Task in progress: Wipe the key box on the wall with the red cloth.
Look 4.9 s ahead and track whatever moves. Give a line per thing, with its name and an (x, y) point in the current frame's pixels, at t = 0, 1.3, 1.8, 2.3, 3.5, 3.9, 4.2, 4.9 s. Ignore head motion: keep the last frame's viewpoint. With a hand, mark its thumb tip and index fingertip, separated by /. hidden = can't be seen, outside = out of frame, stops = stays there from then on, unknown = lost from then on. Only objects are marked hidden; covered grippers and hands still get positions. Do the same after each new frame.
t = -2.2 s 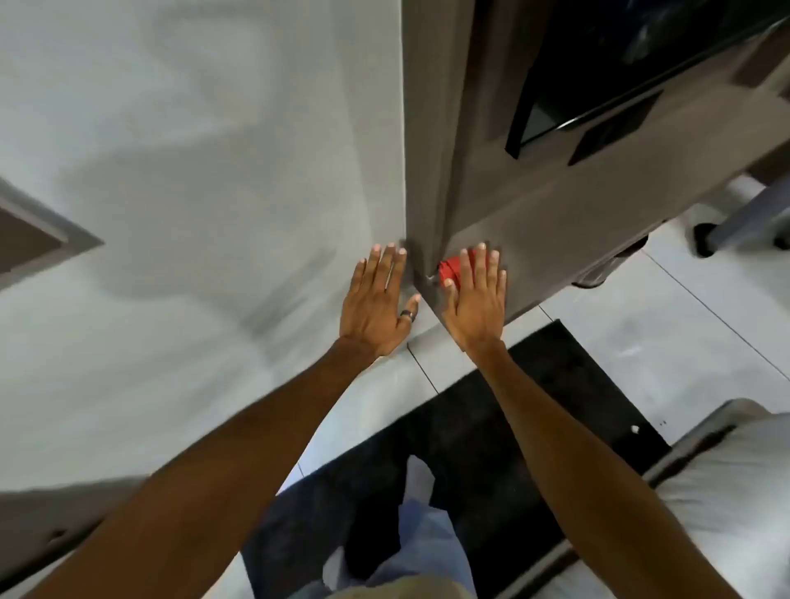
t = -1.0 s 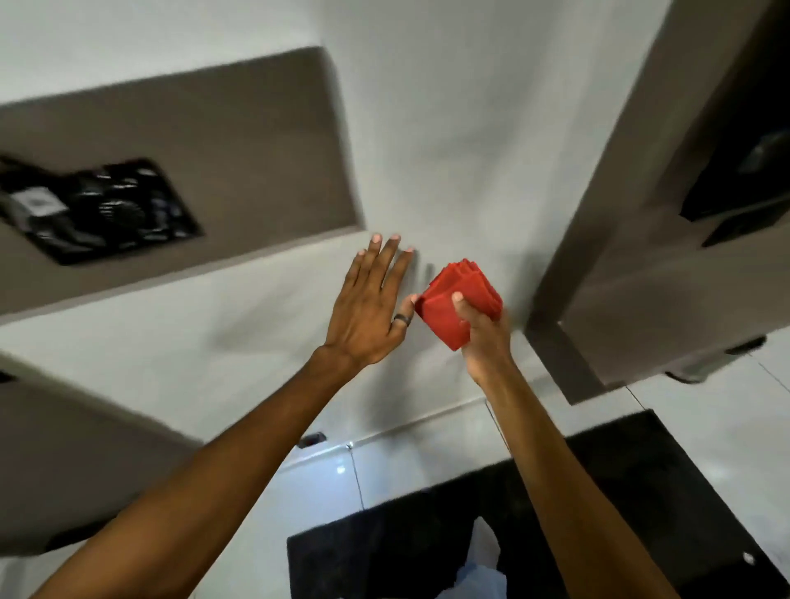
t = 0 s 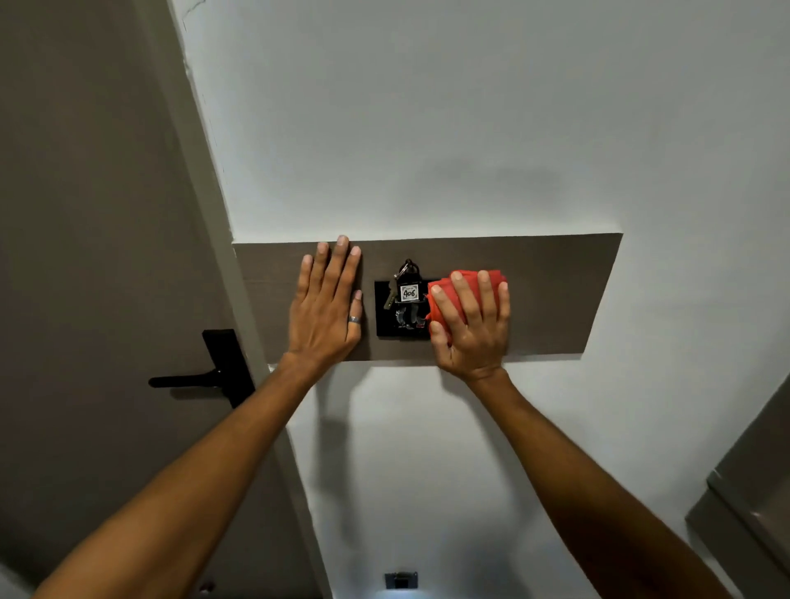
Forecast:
red cloth: (467, 300) (481, 288) (484, 284) (496, 281) (461, 276) (480, 307) (473, 290) (468, 327)
right hand: (439, 311)/(441, 277) (451, 296)/(458, 263) (453, 289)/(460, 255) (471, 279)/(481, 246) (430, 284)/(429, 262) (453, 314)/(457, 286) (447, 295)/(448, 270) (443, 332)/(440, 310)

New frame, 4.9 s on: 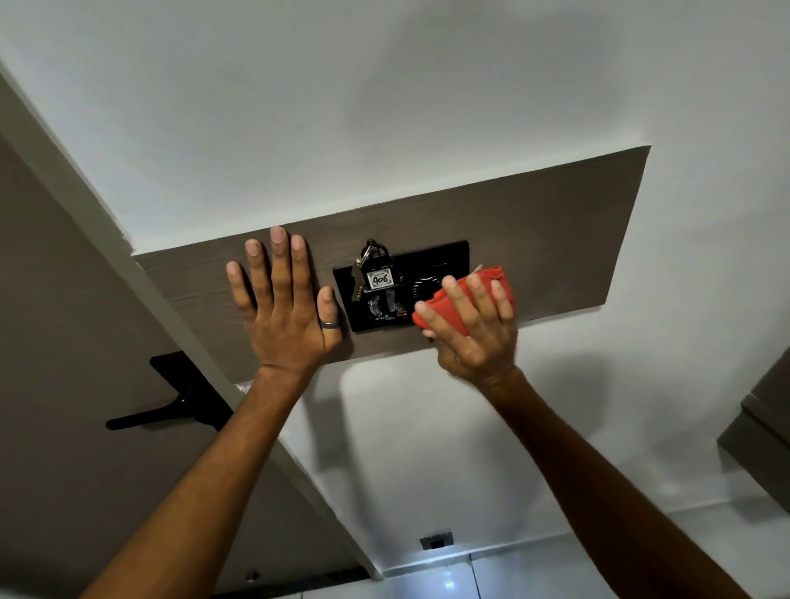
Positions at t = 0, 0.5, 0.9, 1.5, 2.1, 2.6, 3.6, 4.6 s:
red cloth: (463, 304) (451, 264) (443, 251) (447, 258) (509, 289) (392, 298) (405, 308) (450, 259)
right hand: (433, 315)/(424, 288) (419, 285)/(416, 244) (405, 262)/(402, 227) (417, 281)/(409, 247) (492, 282)/(503, 253) (359, 308)/(361, 270) (378, 322)/(354, 298) (415, 254)/(414, 223)

